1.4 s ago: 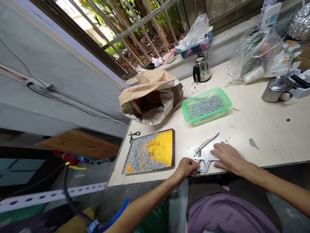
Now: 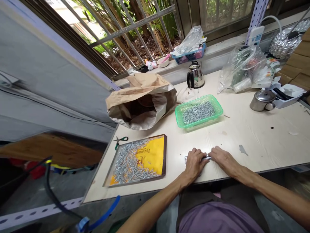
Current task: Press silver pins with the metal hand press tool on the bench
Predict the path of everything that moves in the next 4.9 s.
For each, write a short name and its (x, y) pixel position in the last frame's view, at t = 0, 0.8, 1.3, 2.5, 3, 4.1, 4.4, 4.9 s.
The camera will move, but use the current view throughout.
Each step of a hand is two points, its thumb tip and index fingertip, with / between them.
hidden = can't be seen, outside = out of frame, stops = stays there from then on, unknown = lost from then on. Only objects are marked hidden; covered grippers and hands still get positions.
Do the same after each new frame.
metal hand press pliers: (203, 159) (191, 170) (193, 169) (197, 166) (198, 168) (206, 163) (205, 158) (195, 166)
left hand: (208, 160)/(206, 157) (220, 189)/(219, 176) (148, 162)/(151, 165) (194, 170)/(187, 174) (197, 175)/(190, 177) (208, 166)/(207, 157) (208, 160)/(206, 155) (221, 181)/(220, 167)
right hand: (212, 157)/(210, 161) (193, 159)/(194, 162) (180, 141)/(179, 144) (212, 165)/(209, 169) (210, 167)/(206, 163) (213, 165)/(210, 156) (211, 158)/(209, 153) (199, 151)/(199, 153)

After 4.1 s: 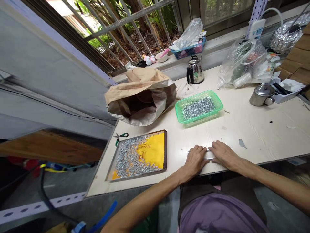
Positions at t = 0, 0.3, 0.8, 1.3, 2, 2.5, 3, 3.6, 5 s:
metal hand press pliers: (206, 156) (205, 152) (195, 160) (188, 164) (197, 158) (198, 158) (198, 160) (197, 161) (194, 156)
left hand: (208, 159)/(207, 151) (208, 153)/(206, 149) (221, 173)/(220, 160) (139, 154)/(143, 155) (144, 154)/(144, 156) (192, 159)/(191, 164) (195, 165)/(190, 172) (192, 166)/(189, 170) (216, 166)/(217, 155)
right hand: (213, 158)/(210, 150) (211, 152)/(209, 147) (200, 145)/(199, 147) (183, 147)/(181, 151) (208, 156)/(207, 159) (212, 158)/(207, 161) (208, 160)/(203, 157) (209, 160)/(205, 147) (204, 136)/(203, 138)

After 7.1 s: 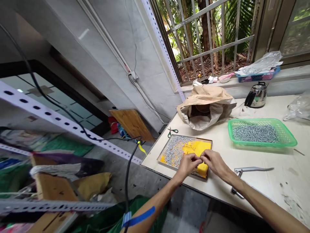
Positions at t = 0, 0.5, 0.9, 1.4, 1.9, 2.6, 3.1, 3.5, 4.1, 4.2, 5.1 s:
metal hand press pliers: (244, 180) (244, 180) (248, 185) (249, 187) (250, 194) (256, 190) (259, 194) (248, 185) (244, 188) (245, 187) (250, 190)
left hand: (205, 159)/(199, 161) (198, 153)/(195, 155) (234, 179)/(230, 180) (243, 192)/(233, 192) (249, 204)/(234, 201) (254, 200)/(252, 185) (260, 200)/(257, 198) (266, 208)/(270, 195) outside/(270, 209) outside/(270, 211) (208, 156)/(210, 158)
right hand: (202, 155)/(202, 159) (205, 156)/(202, 155) (263, 188)/(256, 189) (276, 201)/(272, 207) (266, 206)/(255, 172) (266, 203)/(261, 185) (268, 202)/(268, 203) (268, 192)/(265, 178) (235, 189)/(238, 192) (232, 186)/(235, 190) (271, 205)/(263, 201)

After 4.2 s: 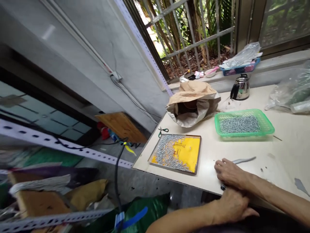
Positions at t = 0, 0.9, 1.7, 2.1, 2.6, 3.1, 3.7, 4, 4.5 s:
metal hand press pliers: (230, 175) (233, 177) (234, 178) (233, 179) (231, 180) (234, 176) (240, 175) (230, 171) (227, 176)
left hand: (261, 219)/(252, 193) (197, 151)/(199, 152) (225, 178)/(223, 178) (223, 180)/(220, 180) (224, 183)/(219, 182) (232, 183)/(232, 173) (244, 176)/(240, 175) (247, 187)/(250, 176) (265, 208)/(262, 191)
right hand: (219, 176)/(222, 179) (252, 188)/(246, 186) (252, 189)/(244, 187) (253, 188)/(244, 187) (244, 190)/(238, 164) (244, 185)/(240, 168) (248, 175)/(248, 176) (251, 178)/(247, 165) (227, 169)/(223, 170)

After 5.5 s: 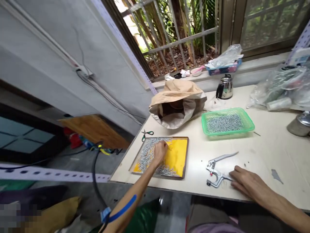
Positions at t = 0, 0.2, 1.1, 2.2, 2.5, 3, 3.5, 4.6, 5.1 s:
metal hand press pliers: (218, 173) (220, 174) (219, 175) (219, 179) (218, 179) (226, 176) (225, 169) (217, 171) (219, 172)
left hand: (167, 146)/(169, 148) (186, 160)/(188, 163) (215, 178)/(209, 182) (216, 188)/(208, 187) (216, 188)/(208, 189) (228, 183)/(228, 166) (230, 169)/(229, 170) (224, 194)/(224, 189) (162, 159)/(162, 161)
right hand: (233, 177)/(232, 179) (236, 181)/(234, 184) (238, 184)/(229, 182) (233, 187)/(226, 162) (233, 186)/(225, 158) (233, 181)/(230, 167) (233, 167)/(233, 169) (208, 168)/(207, 172) (228, 141)/(224, 140)

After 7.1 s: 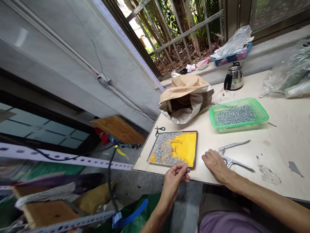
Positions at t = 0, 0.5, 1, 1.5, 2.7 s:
left hand: (189, 165)/(187, 166) (218, 159)/(216, 160) (221, 161)/(218, 164) (224, 166)/(219, 167) (226, 171)/(220, 172)
right hand: (204, 157)/(201, 160) (237, 163)/(237, 164) (247, 167)/(244, 170) (250, 168)/(245, 172) (241, 169)/(235, 146)

